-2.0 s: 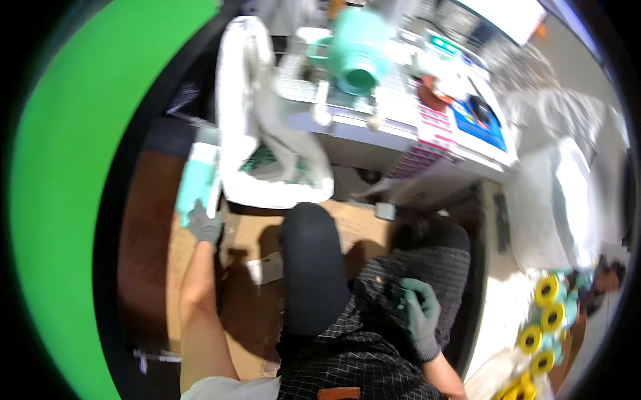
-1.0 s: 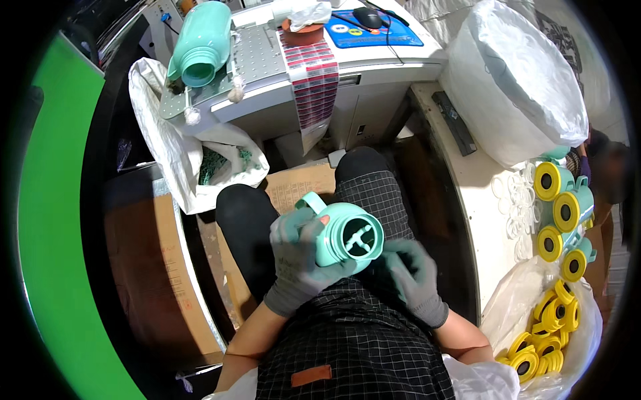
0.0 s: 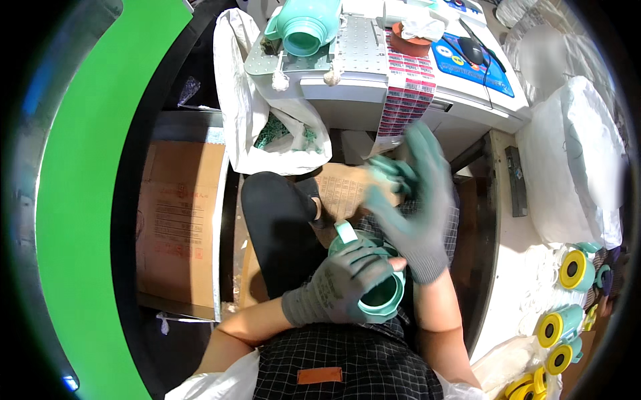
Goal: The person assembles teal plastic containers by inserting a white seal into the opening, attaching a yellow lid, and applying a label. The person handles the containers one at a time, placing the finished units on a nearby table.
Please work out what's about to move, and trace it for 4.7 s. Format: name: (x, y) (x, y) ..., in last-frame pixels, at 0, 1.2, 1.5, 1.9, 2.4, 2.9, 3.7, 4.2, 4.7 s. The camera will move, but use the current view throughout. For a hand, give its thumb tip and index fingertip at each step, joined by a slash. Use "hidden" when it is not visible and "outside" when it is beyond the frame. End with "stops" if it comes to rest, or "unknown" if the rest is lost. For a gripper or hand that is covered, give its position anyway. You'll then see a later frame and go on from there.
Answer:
teal plastic jug with handle: (367, 275) (420, 278) (421, 279) (417, 277) (415, 279) (411, 273) (397, 256) (402, 268) (414, 293)
white seal ring: hidden hidden hidden (517, 299) (534, 302) hidden hidden hidden hidden
left hand: (388, 307)/(400, 259) (401, 273)/(414, 234) (406, 279)/(413, 234) (405, 276)/(417, 239) (400, 277)/(421, 235) (385, 277)/(395, 257) (361, 244)/(377, 228) (370, 259)/(380, 245) (415, 310)/(429, 274)
right hand: (384, 191)/(426, 133) (528, 309)/(533, 305) (527, 296)/(528, 299) (523, 294)/(526, 294) (535, 297)/(535, 304) (386, 271)/(399, 257) (355, 270)/(360, 256) (348, 290)/(368, 270) (426, 327)/(448, 292)

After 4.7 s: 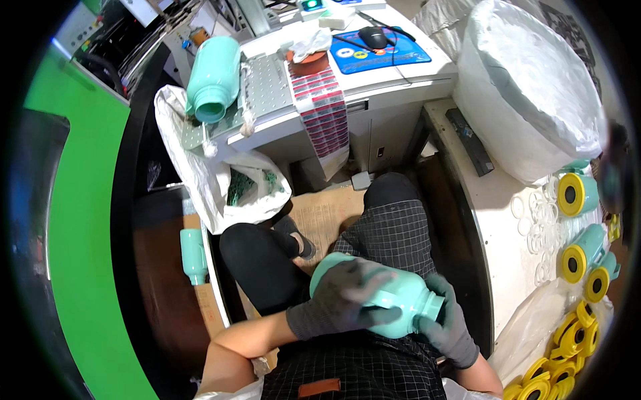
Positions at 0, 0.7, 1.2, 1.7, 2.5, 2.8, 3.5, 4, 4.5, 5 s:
teal plastic jug with handle: (379, 296) (438, 219) (428, 222) (424, 223) (357, 84) (213, 77) stops
teal plastic jug with handle: (213, 78) (213, 78) (213, 78) (213, 78) (193, 201) (302, 282) (312, 283) (336, 278) (326, 301) (332, 252)
red and white barcode label: hidden hidden (390, 195) (395, 197) (306, 56) hidden hidden hidden hidden hidden
left hand: (392, 310)/(392, 273) (317, 104)/(309, 97) (383, 198)/(383, 194) (381, 202)/(366, 200) (253, 254)/(190, 228) (322, 277)/(297, 238) (292, 283)/(278, 246) (292, 258)/(285, 219) (330, 283)/(319, 234) (249, 241)/(264, 230)
right hand: (415, 321)/(432, 279) (439, 286)/(478, 254) (428, 289)/(473, 257) (423, 294)/(469, 258) (384, 148)/(426, 95) (226, 121)/(210, 80) (271, 191)/(274, 146) (559, 324)/(570, 325) (542, 352)/(560, 350) (473, 217)/(466, 199)

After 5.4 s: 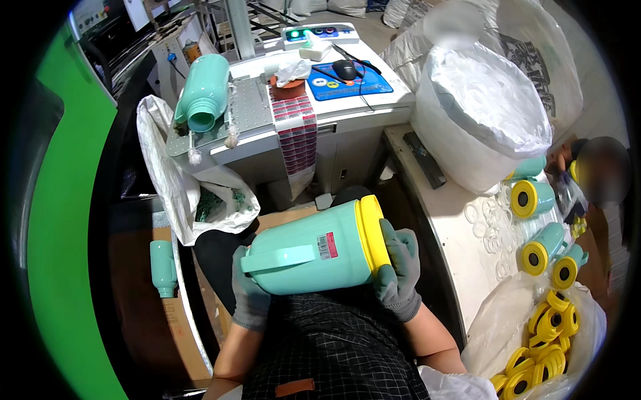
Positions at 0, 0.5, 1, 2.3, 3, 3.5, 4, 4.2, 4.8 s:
teal plastic jug with handle: (311, 252) (332, 251) (516, 231) (558, 214) stops
teal plastic jug with handle: (163, 267) (163, 267) (163, 267) (170, 265) (255, 272) (309, 288) (295, 288) (290, 300) (320, 278)
yellow lid with black center: (373, 238) (388, 225) hidden (544, 225) stops
small teal plastic sprue: hidden hidden hidden hidden hidden hidden (476, 253) (248, 178) hidden
left hand: (254, 255)/(262, 249) (241, 266)/(235, 241) (376, 337)/(401, 272) (168, 290)/(170, 284) (282, 292)/(261, 265) (375, 311)/(393, 257) (347, 306)/(343, 252) (352, 327)/(353, 272) (318, 292)/(331, 253)
right hand: (375, 266)/(382, 225) (400, 241)/(385, 231) (497, 250)/(492, 230) (367, 235)/(361, 227) (300, 274)/(296, 232) (384, 305)/(383, 295) (450, 254)/(454, 241) (296, 216)/(299, 166) (459, 252)/(459, 251)

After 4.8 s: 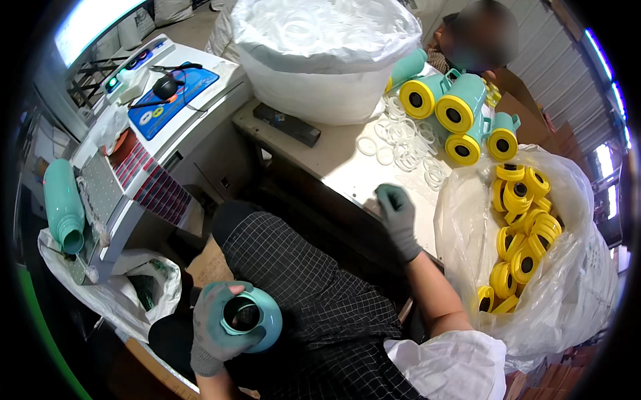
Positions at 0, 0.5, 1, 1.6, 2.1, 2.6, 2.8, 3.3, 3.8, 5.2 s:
teal plastic jug with handle: (250, 319) (256, 316) (241, 322) (247, 325) (244, 331) (241, 329) (243, 322) (251, 321) (241, 304) (274, 343)
white seal ring: (386, 155) (348, 183) hidden hidden hidden hidden hidden hidden hidden hidden
left hand: (259, 331)/(239, 293) (264, 320)/(225, 281) (261, 326)/(243, 324) (250, 324)/(229, 316) (217, 314)/(212, 303) (228, 312)/(215, 303) (223, 298)/(212, 288) (201, 296)/(208, 290) (249, 313)/(217, 292) (268, 356)/(243, 336)
right hand: (375, 194)/(375, 191) (352, 172)/(351, 169) (258, 325)/(244, 307) (253, 339)/(241, 321) (236, 341)/(232, 322) (242, 342)/(240, 326) (252, 323)/(252, 314) (266, 332)/(269, 316) (277, 309)/(262, 294) (285, 338)/(275, 314)

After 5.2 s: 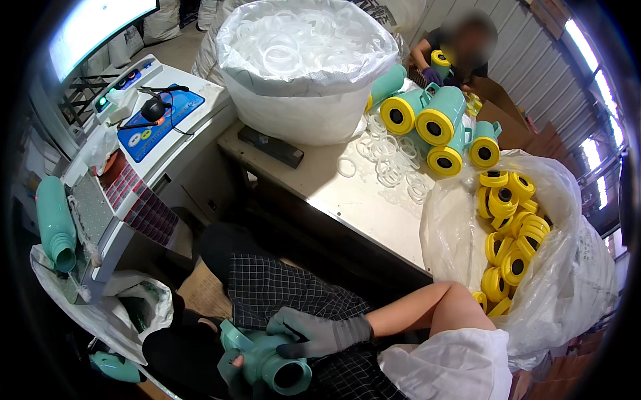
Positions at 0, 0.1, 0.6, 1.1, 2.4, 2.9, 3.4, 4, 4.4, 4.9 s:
teal plastic jug with handle: (268, 360) (265, 360) (271, 359) (269, 356) (257, 327) (259, 245) (250, 248) (249, 252) (249, 256) (217, 192)
red and white barcode label: hidden hidden hidden hidden hidden hidden hidden (204, 257) (216, 257) (186, 153)
left hand: (263, 373)/(237, 354) (259, 374)/(232, 353) (257, 363)/(234, 344) (256, 359)/(231, 341) (327, 342)/(312, 333) (155, 238)/(140, 231) (144, 193)/(137, 190) (196, 268)/(197, 264) (192, 284)/(175, 284) (76, 259)/(67, 238)
right hand: (280, 355)/(268, 331) (275, 355)/(263, 331) (277, 345)/(269, 323) (276, 341)/(268, 322) (326, 280)/(311, 280) (322, 285)/(326, 224) (314, 291)/(321, 228) (306, 296)/(306, 241) (305, 297)/(308, 240) (286, 213)/(278, 169)

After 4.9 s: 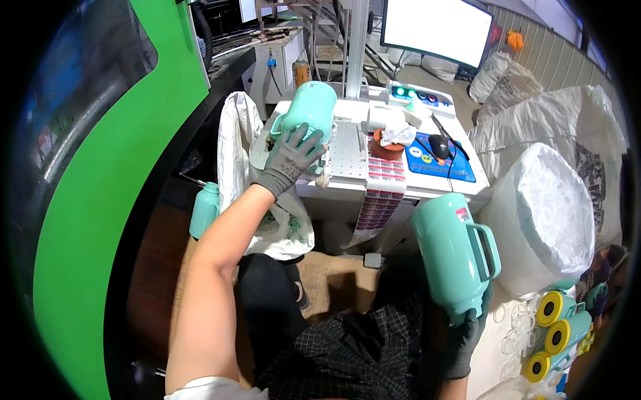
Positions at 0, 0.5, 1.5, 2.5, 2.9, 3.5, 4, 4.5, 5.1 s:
teal plastic jug with handle: (307, 115) (317, 323) (329, 326) (370, 347) (367, 335) (366, 336) (328, 310) (341, 305) (360, 317)
teal plastic jug with handle: (453, 255) (331, 132) (321, 119) stops
yellow lid with black center: hidden hidden hidden hidden hidden outside (435, 337) (436, 325) (431, 322)
red and white barcode label: hidden hidden hidden hidden hidden hidden (350, 347) (360, 317) (377, 307)
left hand: (310, 156)/(326, 141) (329, 324)/(318, 288) (337, 331)/(332, 287) (357, 361)/(391, 326) (369, 349)/(392, 314) (371, 349)/(393, 315) (305, 279)/(300, 250) (277, 275)/(293, 274) (299, 298)/(315, 294)
right hand: (477, 310)/(488, 281) (340, 183)/(339, 140) (373, 249)/(374, 234) (437, 314)/(432, 311) (521, 391)/(530, 391) outside (433, 332)/(440, 327) (418, 334)/(433, 323) (411, 343)/(429, 317)

